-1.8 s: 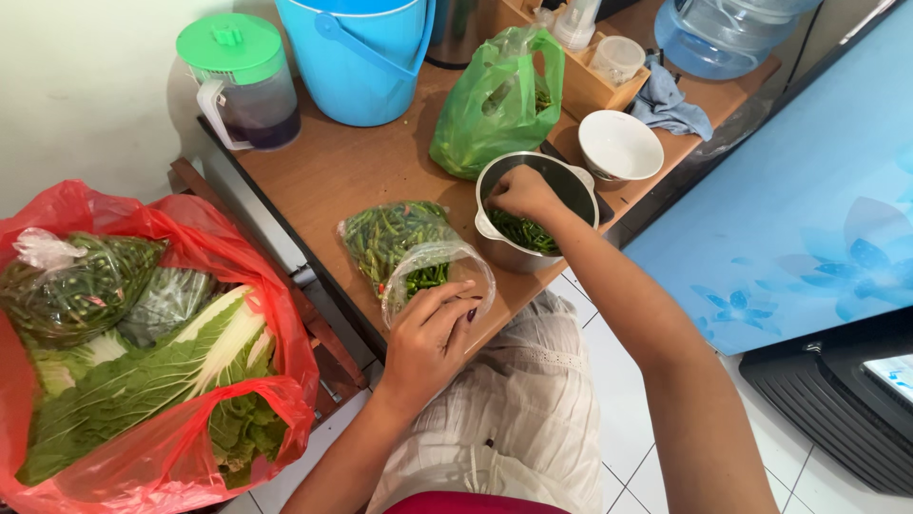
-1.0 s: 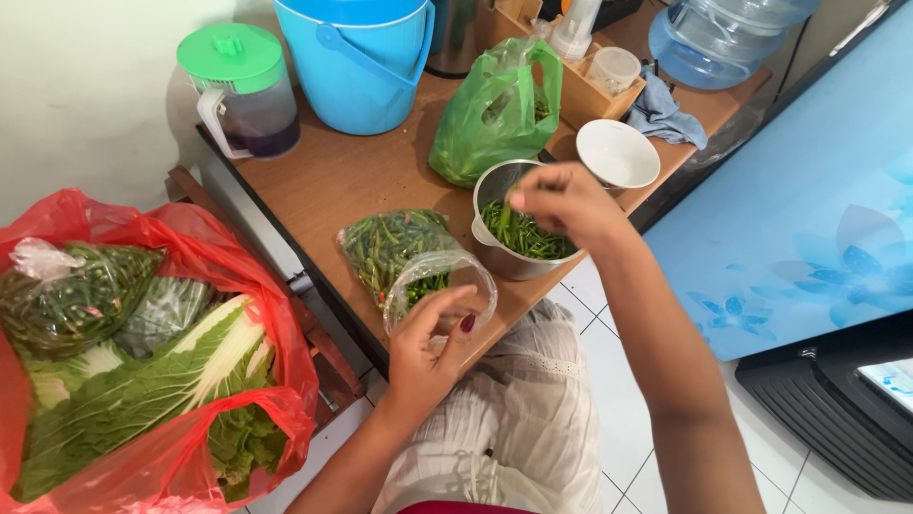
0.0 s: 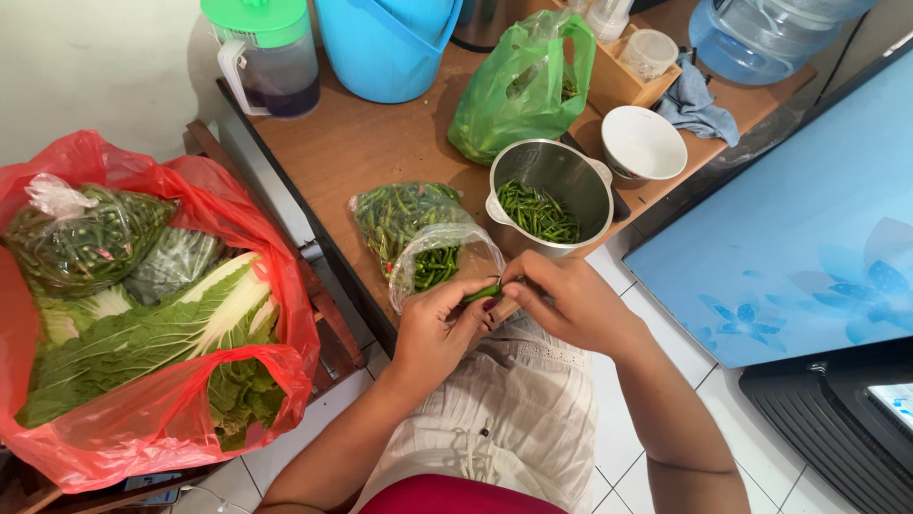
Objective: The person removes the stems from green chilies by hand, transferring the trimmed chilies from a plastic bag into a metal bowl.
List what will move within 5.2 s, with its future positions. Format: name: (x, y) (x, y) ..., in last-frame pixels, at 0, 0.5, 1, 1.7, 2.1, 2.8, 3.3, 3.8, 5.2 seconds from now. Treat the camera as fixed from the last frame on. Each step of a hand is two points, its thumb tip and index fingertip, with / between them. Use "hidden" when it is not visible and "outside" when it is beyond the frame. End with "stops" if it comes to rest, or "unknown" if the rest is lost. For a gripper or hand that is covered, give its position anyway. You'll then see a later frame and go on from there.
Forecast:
green chili: hidden hidden hidden hidden hidden hidden (546, 189) (498, 290) hidden
left hand: (487, 301)/(495, 279) (496, 313)/(503, 305) (457, 284)/(469, 265) (461, 285)/(468, 267) (453, 282)/(458, 266) (467, 293)/(469, 270) (478, 291)/(484, 270) (500, 302)/(490, 278) (462, 288)/(470, 276)
right hand: (508, 292)/(511, 282) (522, 301)/(518, 308) (553, 261)/(545, 276) (564, 65)/(563, 57) (586, 83)/(578, 84) (526, 208)/(521, 194) (551, 197)/(534, 181) (506, 314)/(505, 261) (542, 304)/(534, 306)

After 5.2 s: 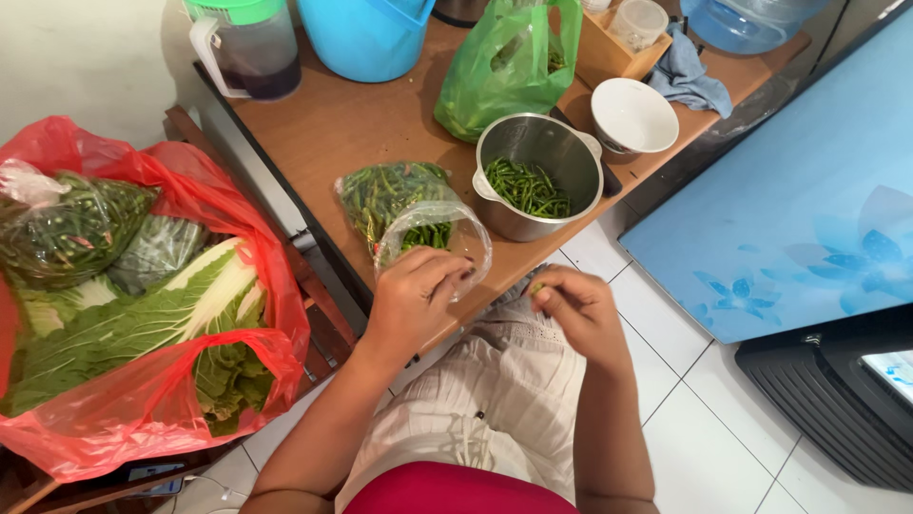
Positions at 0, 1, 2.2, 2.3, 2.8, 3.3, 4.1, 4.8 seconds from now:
green chili: hidden hidden (514, 285) (513, 291) (528, 293) (522, 305) (468, 286) hidden
left hand: (455, 276)/(463, 264) (430, 258)/(439, 245) (497, 288)/(508, 270) (500, 290)/(511, 270) (512, 299)/(526, 289) (513, 313)/(523, 306) (453, 294)/(473, 277) (411, 231)/(411, 207)
right hand: (537, 289)/(529, 292) (532, 172)/(529, 166) (526, 278)/(520, 257) (529, 279)/(525, 258) (546, 290)/(551, 284) (535, 307)/(536, 317) (555, 312)/(546, 330) (588, 102)/(589, 126)

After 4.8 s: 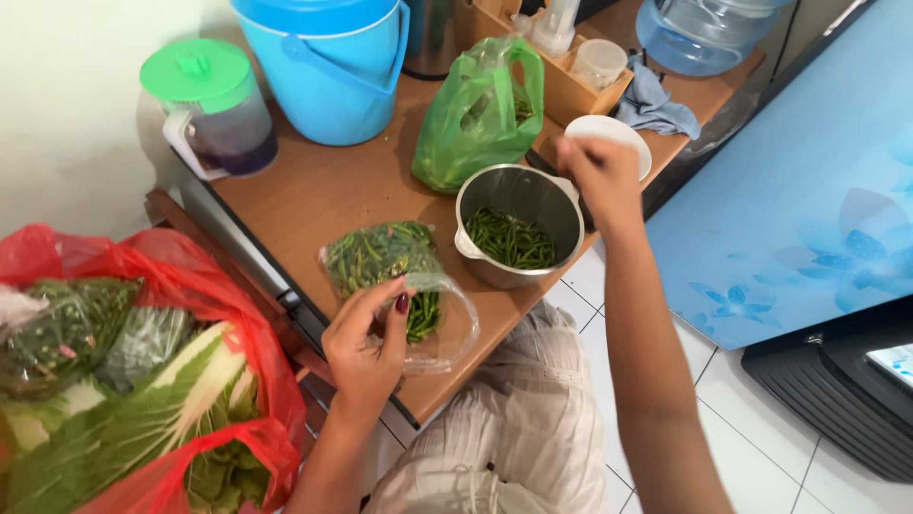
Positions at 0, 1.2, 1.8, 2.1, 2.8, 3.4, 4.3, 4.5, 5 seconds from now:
clear plastic bag of chilies: (405, 298) (400, 277) (401, 277) (402, 278) (410, 290) stops
small bunch of green chilies: hidden hidden hidden (498, 211) (495, 277) (520, 313) (537, 364) (533, 375) (529, 378)
left hand: (400, 300)/(398, 278) (426, 298)/(422, 284) (439, 295)/(437, 279) (442, 290)/(439, 268) (469, 299)/(470, 257) (511, 326)/(527, 313) (521, 361)/(536, 340) (529, 361)/(544, 348) (517, 364)/(527, 350)
right hand: (562, 147)/(566, 169) (523, 223)/(512, 220) (498, 252)/(487, 237) (502, 219)/(496, 204) (507, 291)/(492, 271) (520, 321)/(522, 303) (536, 374)/(538, 351) (543, 380)/(538, 357) (551, 374)/(547, 361)

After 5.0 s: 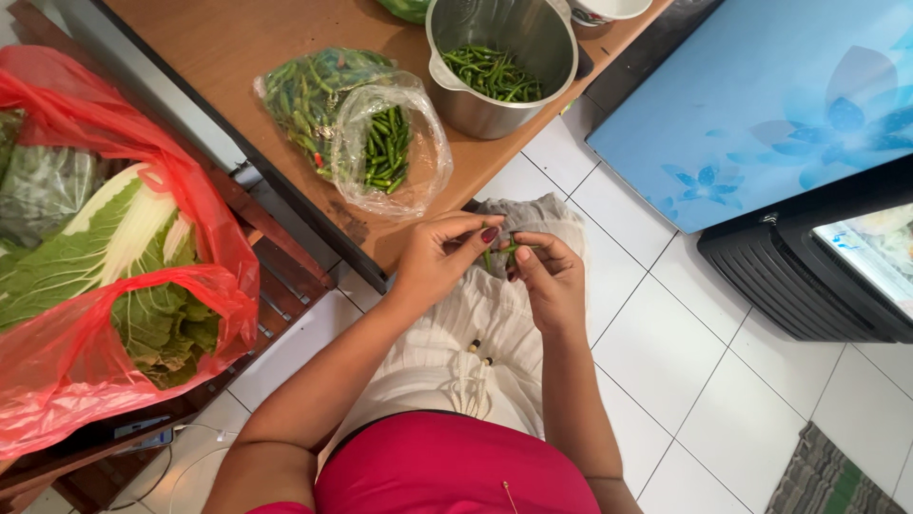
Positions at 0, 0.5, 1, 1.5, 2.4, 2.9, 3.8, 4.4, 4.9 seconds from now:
small bunch of green chilies: (498, 253) (492, 265) (505, 255) (511, 246) (513, 253) (518, 257) (504, 280) (392, 172) hidden
left hand: (486, 235)/(497, 221) (493, 247)/(502, 223) (498, 239)/(506, 222) (505, 232)/(513, 220) (512, 260)/(518, 247) (519, 262)/(531, 245) (499, 292)/(498, 284) (390, 191)/(404, 147) (401, 178)/(408, 161)
right hand: (521, 250)/(518, 237) (505, 255)/(503, 233) (516, 237)/(518, 226) (535, 252)/(525, 250) (518, 245)/(526, 247) (534, 242)/(540, 254) (515, 270)/(513, 278) (586, 117)/(578, 128) outside

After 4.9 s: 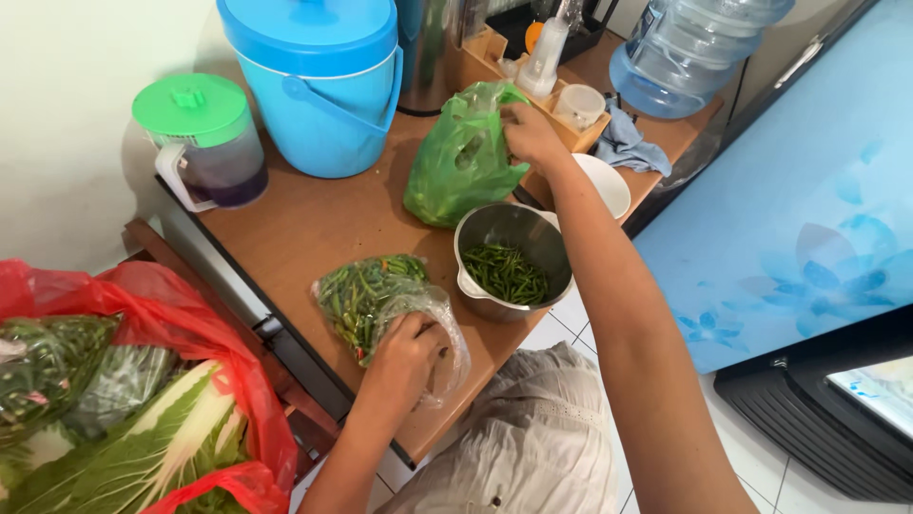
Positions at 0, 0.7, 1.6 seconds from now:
left hand: (436, 350)/(442, 335) (476, 372)/(473, 372) (592, 366)/(596, 341)
right hand: (508, 128)/(498, 115) (598, 200)/(589, 182) (623, 328)/(613, 319)

